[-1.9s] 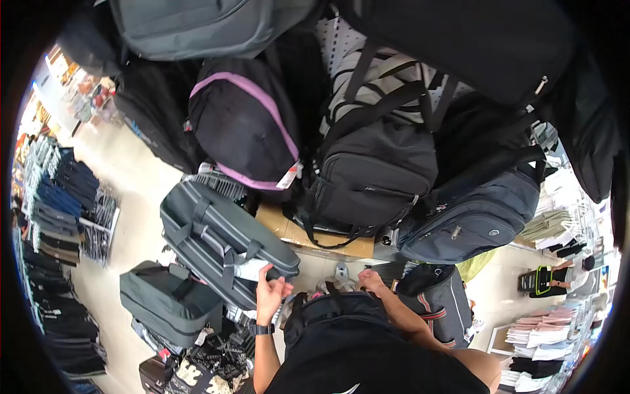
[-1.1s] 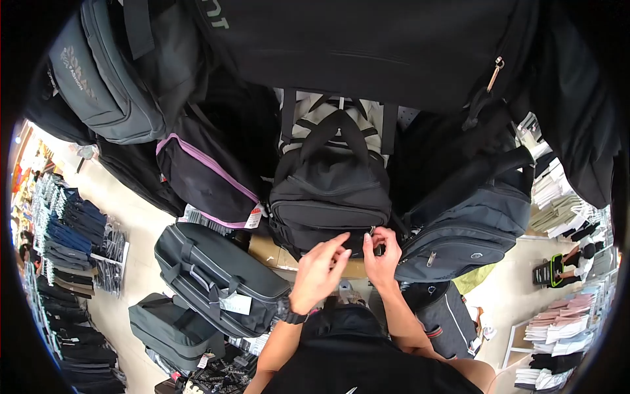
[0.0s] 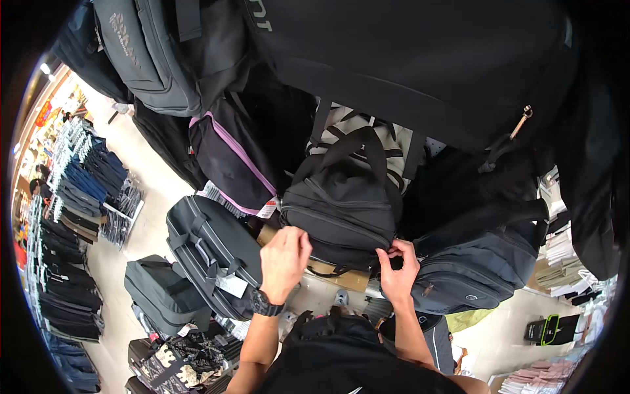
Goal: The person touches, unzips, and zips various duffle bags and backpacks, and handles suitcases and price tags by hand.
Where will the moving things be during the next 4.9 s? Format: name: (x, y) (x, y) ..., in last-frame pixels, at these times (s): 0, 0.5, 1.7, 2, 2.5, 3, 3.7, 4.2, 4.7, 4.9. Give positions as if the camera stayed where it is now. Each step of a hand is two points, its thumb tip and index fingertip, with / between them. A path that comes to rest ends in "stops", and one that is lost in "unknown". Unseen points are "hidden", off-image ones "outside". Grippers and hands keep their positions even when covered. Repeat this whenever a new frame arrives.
elephant-patterned duffle bag: (185, 364) (185, 364) (185, 364) (185, 364) (185, 364) (159, 393) (161, 384) stops
left hand: (306, 238)/(302, 238) (372, 263)/(365, 259) (238, 367)/(233, 365) outside outside outside outside outside (171, 392)/(165, 386) (170, 387)/(167, 383)
right hand: (378, 251)/(391, 244) (383, 253)/(394, 242) (241, 335)/(227, 329) (234, 364)/(220, 361) (191, 388)/(178, 387) (162, 380)/(152, 376) (161, 379)/(155, 376) (161, 381)/(155, 380) stops

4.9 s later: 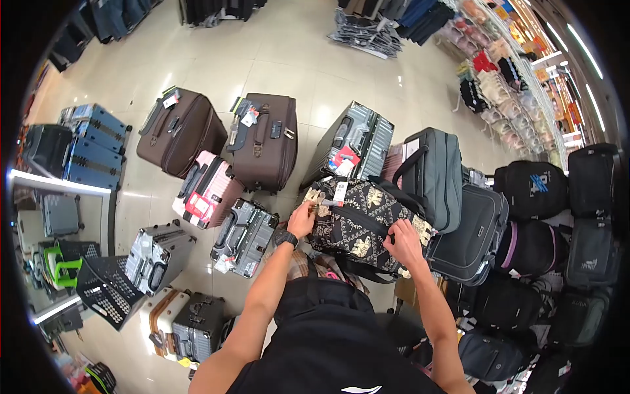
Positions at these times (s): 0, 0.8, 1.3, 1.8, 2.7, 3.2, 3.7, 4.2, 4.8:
elephant-patterned duffle bag: (364, 223) (369, 225) (375, 230) (377, 230) (383, 234) (386, 235) (392, 238) stops
left hand: (313, 213)/(313, 204) (332, 194)/(335, 183) (395, 233)/(402, 211) (390, 230)/(396, 212) (390, 230)/(397, 213) (389, 226)/(396, 210) (428, 259)/(443, 247) (470, 297)/(477, 289) (475, 288)/(480, 272)
right hand: (389, 239)/(392, 234) (399, 248)/(414, 232) (396, 252)/(419, 234) (400, 253)/(415, 239) (384, 300)/(389, 300) (336, 340)/(349, 340) (329, 337)/(346, 337) (348, 345)/(355, 344) (393, 351)/(394, 349)

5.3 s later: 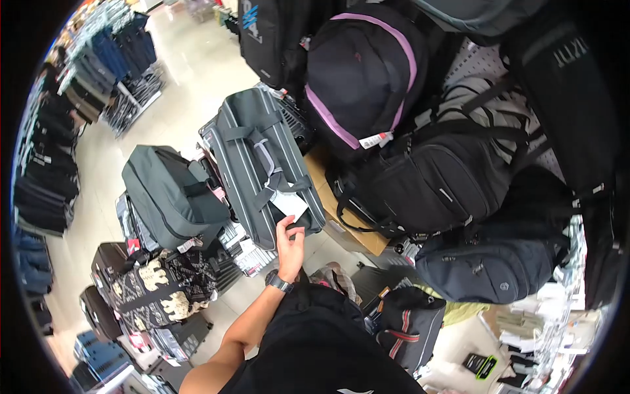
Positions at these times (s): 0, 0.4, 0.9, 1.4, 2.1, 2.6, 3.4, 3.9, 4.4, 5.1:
black TRAVEL backpack: (438, 185) (438, 185) (438, 185) (438, 185) (438, 185) (432, 174) (427, 170) (426, 172) stops
white price tag of the gray duffle bag: (289, 204) (284, 218) (285, 230) (289, 214) stops
left hand: (300, 231)/(292, 217) (287, 237)/(286, 234) (294, 252)/(281, 248) (301, 245)/(299, 241) (408, 214)/(411, 201) (457, 232)/(460, 218) (429, 172)/(423, 172) (475, 236)/(472, 232) (445, 254)/(445, 242) (246, 336)/(241, 333)
right hand: (360, 323)/(363, 314) (381, 300)/(380, 292) (385, 287)/(382, 280) (371, 275)/(368, 268) (452, 234)/(458, 230) (454, 234)/(455, 236) (471, 214)/(476, 218) (473, 216)/(478, 221) (471, 224)/(482, 223) (262, 292)/(251, 284)

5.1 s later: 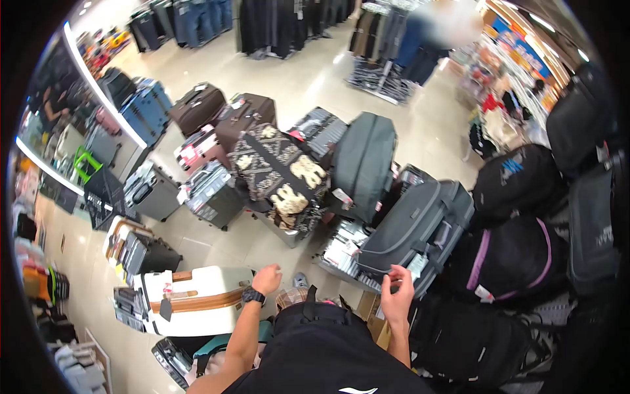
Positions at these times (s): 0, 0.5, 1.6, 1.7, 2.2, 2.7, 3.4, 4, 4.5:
left hand: (281, 275)/(279, 270) (251, 315)/(250, 313) (223, 282)/(199, 278) (223, 280)/(200, 279) (197, 272)/(197, 277) (155, 251)/(157, 254) (159, 202)/(161, 203) (173, 197)/(175, 200) (174, 194)/(175, 198)
right hand: (387, 279)/(393, 269) (272, 206)/(270, 185) unknown

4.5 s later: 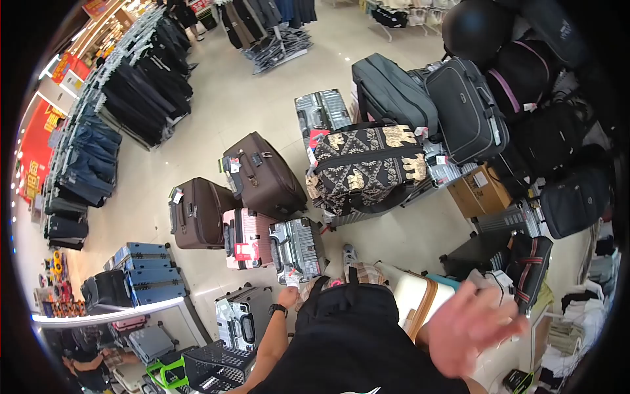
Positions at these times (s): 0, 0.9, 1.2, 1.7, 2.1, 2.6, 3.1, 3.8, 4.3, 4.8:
elephant-patterned duffle bag: (368, 165) (368, 165) (367, 164) (370, 166) (371, 164) (370, 165) (370, 159) (375, 152) (380, 152) (393, 156)
left hand: (296, 288)/(298, 290) (314, 229)/(311, 222) (362, 158)/(358, 143) (379, 154)/(377, 137) stops
right hand: (469, 361)/(506, 330) (422, 185)/(426, 175) (429, 170)/(432, 162) (425, 156)/(428, 152) (425, 154)/(427, 153) (421, 156)/(422, 155) (420, 157)/(421, 154) (428, 153)/(431, 148) (536, 175)/(546, 165) (568, 289)/(600, 296)

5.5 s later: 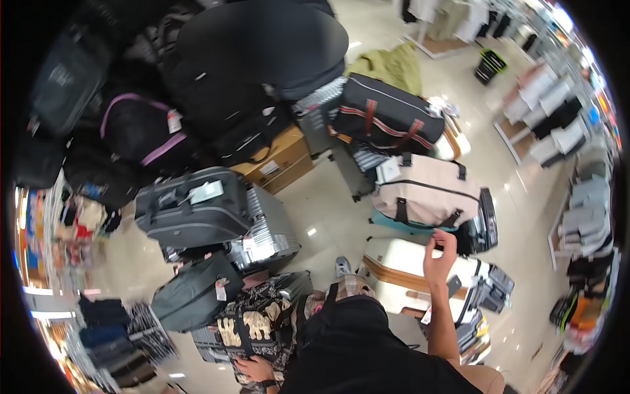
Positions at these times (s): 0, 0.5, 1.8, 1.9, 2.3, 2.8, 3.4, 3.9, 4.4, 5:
left hand: (251, 359)/(234, 357) (281, 295)/(276, 277) (368, 301)/(380, 284) (370, 307)/(383, 288) (374, 318)/(382, 297) (374, 317)/(382, 294) (374, 316)/(383, 296) (328, 298)/(325, 283) (296, 304)/(293, 294) (272, 255)/(270, 243)
right hand: (431, 245)/(436, 235) (399, 293)/(428, 283) (399, 310)/(402, 311) (401, 310)/(401, 310) (404, 308)/(403, 308) (404, 305)/(402, 306) (403, 315)/(401, 313) (397, 293)/(397, 289) (372, 293)/(382, 275) (368, 289)/(381, 268)

